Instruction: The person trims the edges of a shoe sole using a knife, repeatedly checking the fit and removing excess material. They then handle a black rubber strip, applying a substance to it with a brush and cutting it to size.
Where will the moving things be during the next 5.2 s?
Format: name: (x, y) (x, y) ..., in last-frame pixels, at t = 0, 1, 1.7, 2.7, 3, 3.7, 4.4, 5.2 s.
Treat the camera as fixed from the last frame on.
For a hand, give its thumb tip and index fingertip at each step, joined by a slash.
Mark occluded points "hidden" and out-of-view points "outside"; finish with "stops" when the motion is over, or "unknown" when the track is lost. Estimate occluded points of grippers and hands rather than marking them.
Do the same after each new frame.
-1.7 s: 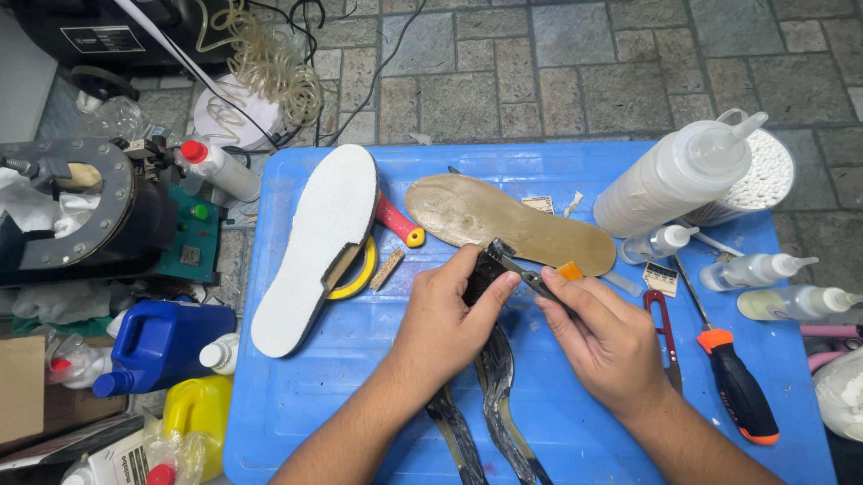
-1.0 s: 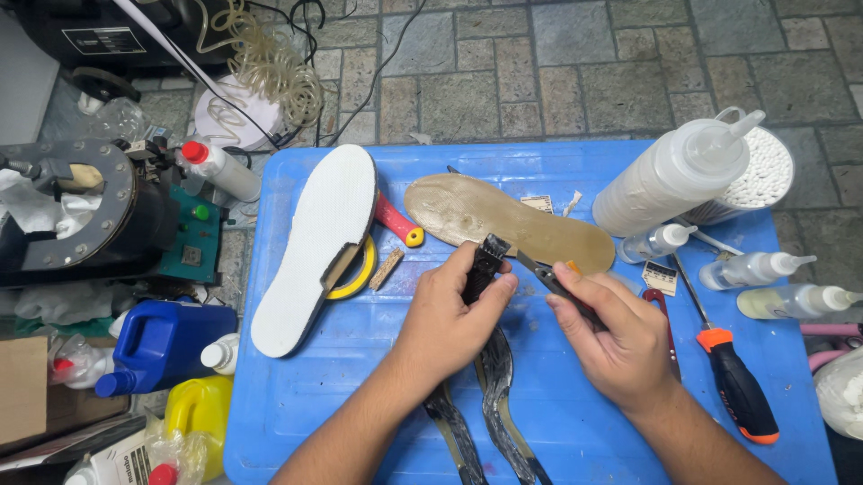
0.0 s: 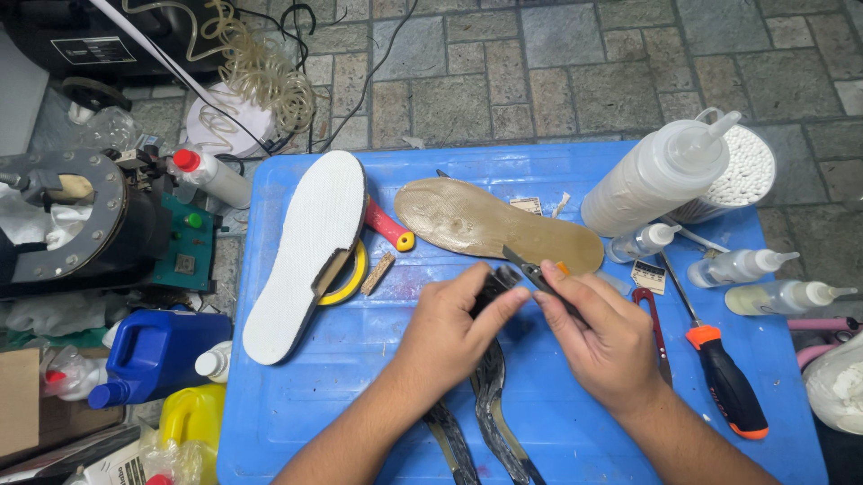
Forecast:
dark metal craft knife: (543, 283) (532, 292) (544, 294) (565, 283) (548, 294) (554, 284) (545, 297) (559, 285)
black rubber sole piece: (487, 291) (480, 285) (490, 291) (511, 304) (493, 290) (497, 291) (492, 291) (492, 285)
left hand: (518, 294)/(494, 298) (508, 286)/(499, 285) (520, 298)/(510, 292) (543, 308)/(523, 310) (521, 294)/(516, 285) (529, 294)/(518, 293) (521, 298)/(512, 296) (521, 290)/(508, 292)
right hand: (541, 302)/(547, 268) (532, 308)/(536, 274) (545, 310)/(549, 277) (556, 292)/(566, 269) (545, 305)/(549, 277) (546, 298)/(555, 274) (540, 309)/(545, 282) (547, 298)/(556, 273)

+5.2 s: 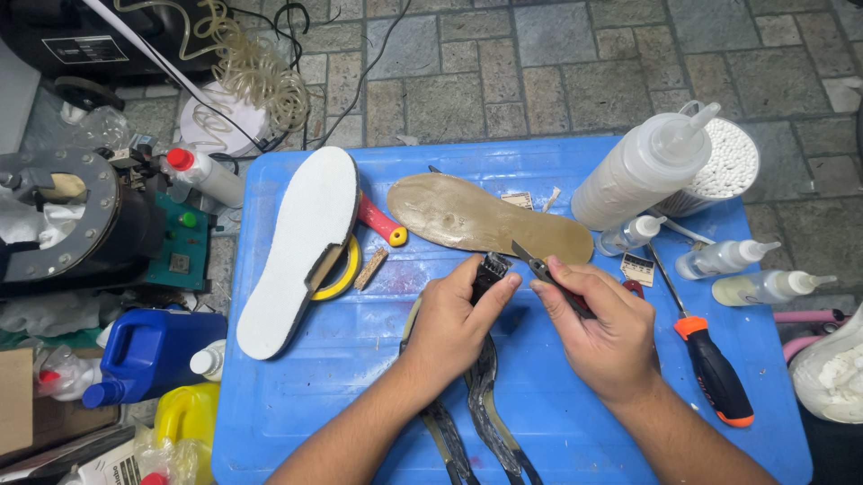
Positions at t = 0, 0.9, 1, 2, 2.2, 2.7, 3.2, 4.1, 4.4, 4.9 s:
dark metal craft knife: (552, 279) (540, 285) (552, 275) (561, 298) (568, 308) (560, 320) (569, 314) (571, 314) (569, 317) (575, 321)
black rubber sole piece: (485, 279) (485, 285) (501, 298) (491, 292) (489, 301) (483, 303) (491, 295) (494, 297) stops
left hand: (514, 283)/(502, 286) (521, 293)/(508, 291) (527, 303)/(504, 308) (494, 302)/(496, 281) (476, 300)/(496, 288) (469, 303)/(489, 294) (502, 297)/(504, 280) (498, 297)/(513, 294) stops
right hand: (540, 291)/(548, 267) (538, 294)/(546, 267) (546, 287)/(556, 260) (561, 314)/(554, 292) (558, 321)/(550, 297) (541, 330)/(539, 313) (540, 324)/(532, 305) (546, 325)/(532, 307) (542, 328)/(530, 312) (547, 330)/(539, 317)

